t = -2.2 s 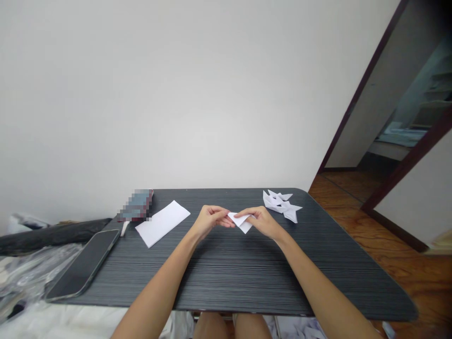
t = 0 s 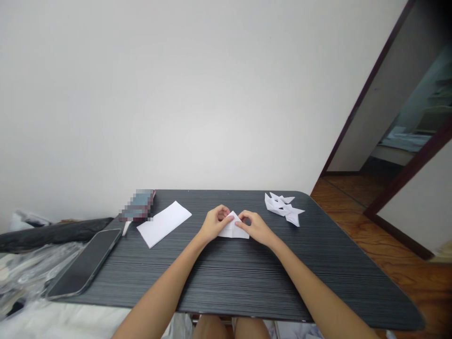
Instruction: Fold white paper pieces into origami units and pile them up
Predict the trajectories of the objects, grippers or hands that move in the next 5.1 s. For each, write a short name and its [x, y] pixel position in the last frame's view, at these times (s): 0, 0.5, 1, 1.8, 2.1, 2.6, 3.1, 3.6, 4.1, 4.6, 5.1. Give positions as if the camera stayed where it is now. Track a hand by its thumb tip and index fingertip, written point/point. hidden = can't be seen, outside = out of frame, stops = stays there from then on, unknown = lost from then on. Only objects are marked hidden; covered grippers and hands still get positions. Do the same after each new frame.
left hand: [233, 218]/[230, 215] [237, 240]/[238, 230] [236, 231]/[236, 230] [233, 228]/[235, 226] [228, 226]/[235, 226] [224, 220]/[225, 225] [224, 220]/[223, 222] [225, 220]/[232, 218] [230, 230]/[231, 231] [226, 222]/[223, 224] [227, 223]/[225, 218]
right hand: [236, 223]/[237, 224] [237, 225]/[235, 224] [238, 233]/[231, 228] [236, 228]/[231, 228] [240, 223]/[235, 228] [243, 221]/[240, 225] [243, 220]/[244, 221] [245, 221]/[237, 221] [245, 230]/[238, 227] [251, 224]/[247, 225] [240, 224]/[239, 216]

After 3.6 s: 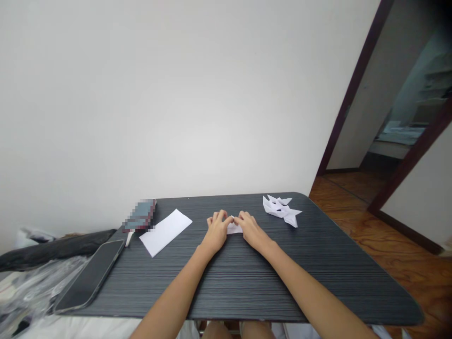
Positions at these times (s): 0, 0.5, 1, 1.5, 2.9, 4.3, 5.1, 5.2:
left hand: [225, 225]/[231, 223] [230, 235]/[232, 236] [226, 227]/[223, 230] [227, 228]/[225, 223] [227, 232]/[235, 232] [218, 217]/[222, 222] [219, 221]/[221, 220] [219, 222]/[221, 219]
right hand: [244, 225]/[236, 226] [244, 234]/[238, 232] [250, 228]/[247, 229] [239, 228]/[238, 221] [240, 229]/[233, 231] [235, 224]/[231, 226] [240, 219]/[236, 219] [240, 220]/[236, 220]

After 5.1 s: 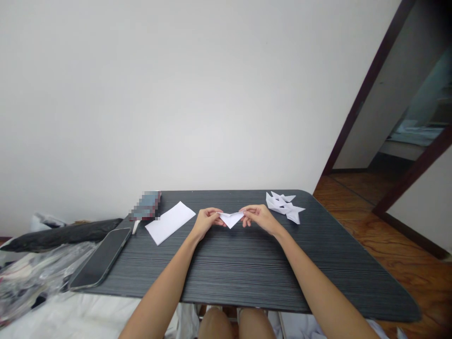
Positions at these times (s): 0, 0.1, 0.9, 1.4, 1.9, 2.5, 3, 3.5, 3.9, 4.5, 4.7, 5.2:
white folded origami paper: [231, 219] [231, 220] [233, 206] [232, 215] [233, 216] [237, 210] [236, 216] [236, 216] [234, 214] [238, 219] stops
left hand: [222, 214]/[224, 213] [222, 215]/[224, 212] [221, 210]/[222, 210] [222, 218]/[223, 223] [231, 223]/[228, 222] [234, 216]/[230, 224] [233, 215]/[235, 207] [232, 214]/[234, 209] [229, 209]/[229, 212] [239, 220]/[239, 214] stops
right hand: [243, 213]/[239, 213] [243, 214]/[239, 214] [245, 208]/[244, 208] [245, 215]/[243, 220] [242, 225]/[242, 221] [240, 212]/[242, 208] [239, 215]/[234, 219] [240, 213]/[235, 211] [241, 215]/[233, 210] [239, 213]/[236, 211] stops

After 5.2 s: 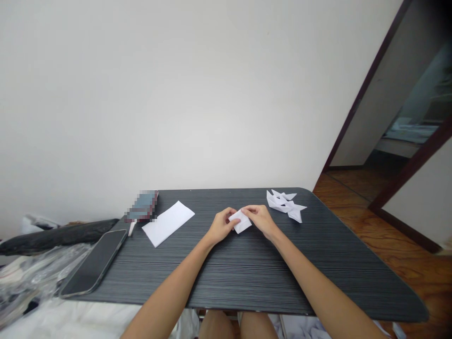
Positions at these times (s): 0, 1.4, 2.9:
white folded origami paper: [240, 221] [233, 213] [238, 222]
left hand: [240, 220]/[238, 216] [235, 213]/[231, 213] [233, 224]/[236, 226]
right hand: [241, 211]/[239, 211] [244, 210]/[239, 213] [245, 223]/[240, 223]

